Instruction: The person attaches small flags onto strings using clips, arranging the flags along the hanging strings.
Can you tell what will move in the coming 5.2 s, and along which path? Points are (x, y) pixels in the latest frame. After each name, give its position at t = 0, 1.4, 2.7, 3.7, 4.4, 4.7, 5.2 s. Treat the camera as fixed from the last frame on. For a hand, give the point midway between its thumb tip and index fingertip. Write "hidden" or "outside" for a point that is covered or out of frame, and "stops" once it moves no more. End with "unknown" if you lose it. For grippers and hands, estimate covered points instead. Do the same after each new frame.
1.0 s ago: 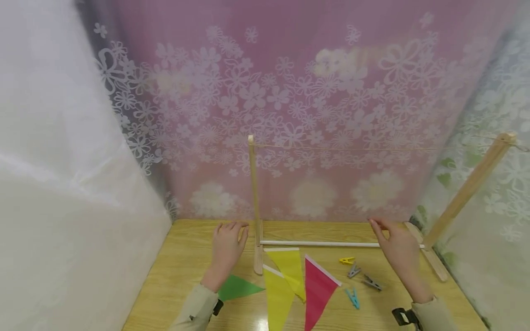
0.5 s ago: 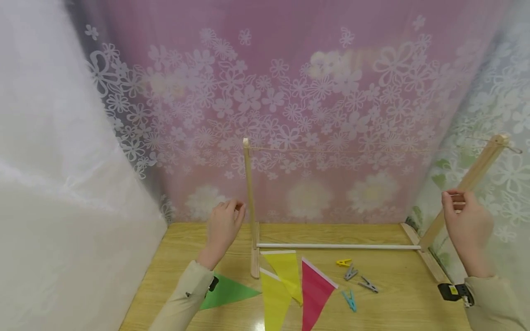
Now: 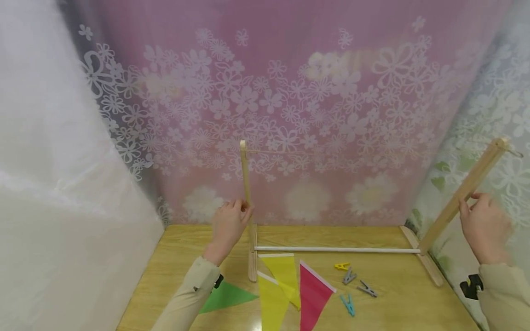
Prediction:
wooden rack with string: (336, 250) (336, 248) (323, 250) (313, 250) (304, 249) (299, 249) (294, 249)
left hand: (256, 208) (254, 204) (238, 205) (226, 206) (216, 207) (210, 208) (205, 209)
right hand: (474, 200) (465, 201) (449, 202) (434, 203) (420, 201) (415, 201) (409, 201)

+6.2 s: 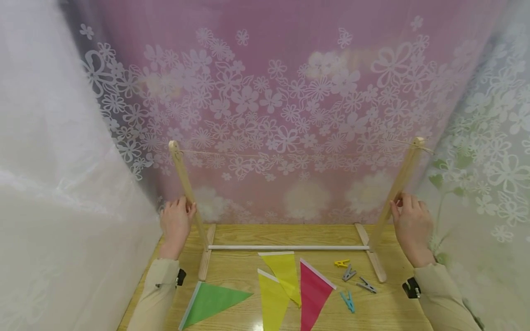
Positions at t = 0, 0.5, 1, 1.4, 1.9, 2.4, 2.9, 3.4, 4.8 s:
green triangular flag: (212, 301) (212, 301) (212, 301) (212, 301) (212, 301) (212, 301) (212, 301) (210, 300) (222, 297)
blue clip: (348, 303) (348, 303) (348, 303) (348, 303) (348, 303) (348, 303) (348, 303) (349, 304) (349, 284)
left hand: (198, 207) (198, 207) (194, 219) (200, 234) (200, 260) (198, 289) (192, 310) (192, 314) (205, 296)
right hand: (400, 201) (400, 201) (398, 210) (386, 219) (360, 246) (351, 279) (351, 289) (347, 293) (349, 284)

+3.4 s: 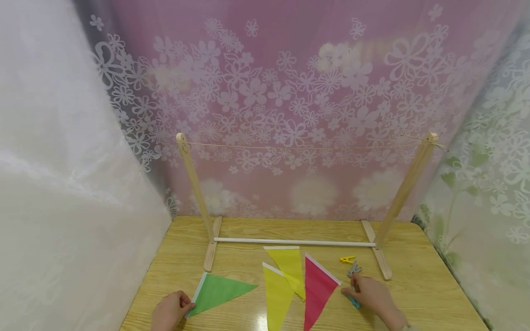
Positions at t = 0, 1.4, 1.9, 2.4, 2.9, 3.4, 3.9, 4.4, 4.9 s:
green triangular flag: (216, 291) (228, 287) (228, 287) (230, 288) (233, 287) (234, 272) (236, 248) (238, 225) (237, 209)
blue clip: (354, 301) (355, 281) (353, 276) (350, 271) (343, 262) (331, 252) (323, 239) (314, 218) (304, 200)
left hand: (199, 305) (211, 288) (208, 282) (214, 274) (217, 270) (218, 256) (218, 234) (217, 211) (213, 196)
right hand: (353, 289) (355, 280) (355, 274) (352, 262) (352, 250) (339, 241) (333, 229) (324, 209) (312, 190)

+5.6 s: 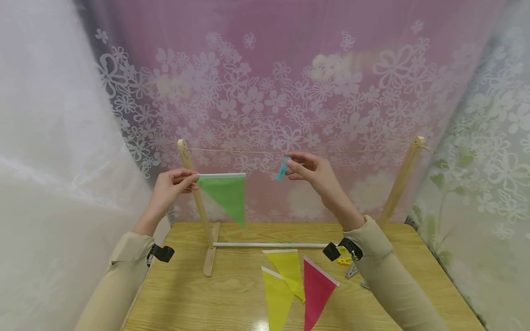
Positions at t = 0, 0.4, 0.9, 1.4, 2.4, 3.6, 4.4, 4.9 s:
green triangular flag: (229, 192) (228, 184) (225, 176) stops
blue clip: (283, 169) (267, 154) (247, 142) (234, 132) (218, 141) (217, 149) stops
left hand: (205, 176) (204, 165) (199, 155) (199, 154) stops
right hand: (291, 159) (276, 144) (256, 131) (242, 122) (223, 130) (221, 138) stops

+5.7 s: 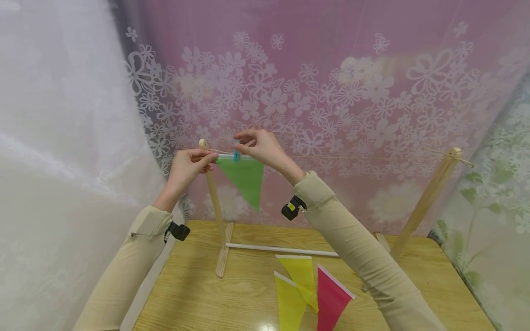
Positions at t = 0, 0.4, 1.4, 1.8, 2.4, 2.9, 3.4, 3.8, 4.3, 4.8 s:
yellow triangular flag: (290, 302) (290, 302) (290, 302) (290, 302) (290, 302) (290, 302) (290, 302) (290, 302) (291, 302) (277, 298)
left hand: (223, 154) (222, 155) (217, 164) (232, 178) (262, 209) (275, 233) (282, 250) (284, 266) (282, 277) (267, 274)
right hand: (240, 143) (241, 144) (273, 139) (302, 152) (344, 198) (373, 232) (376, 261) (373, 279) (376, 288) (377, 282)

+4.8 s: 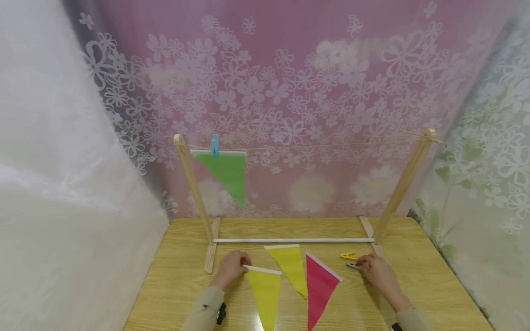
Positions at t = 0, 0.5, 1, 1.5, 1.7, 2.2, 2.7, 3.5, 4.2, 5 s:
yellow triangular flag: (265, 290) (264, 290) (266, 290) (271, 287) (272, 286) (272, 278) (274, 271) (281, 255) (285, 232) (290, 214)
gray clip: (354, 266) (354, 266) (354, 269) (351, 262) (352, 258) (350, 255) (348, 248) (347, 242) (345, 228) (340, 210)
left hand: (255, 267) (250, 266) (250, 268) (252, 268) (252, 268) (256, 257) (259, 248) (266, 234) (269, 216) (269, 194)
right hand: (362, 265) (364, 266) (363, 269) (358, 258) (358, 252) (361, 246) (357, 238) (357, 234) (355, 218) (347, 200)

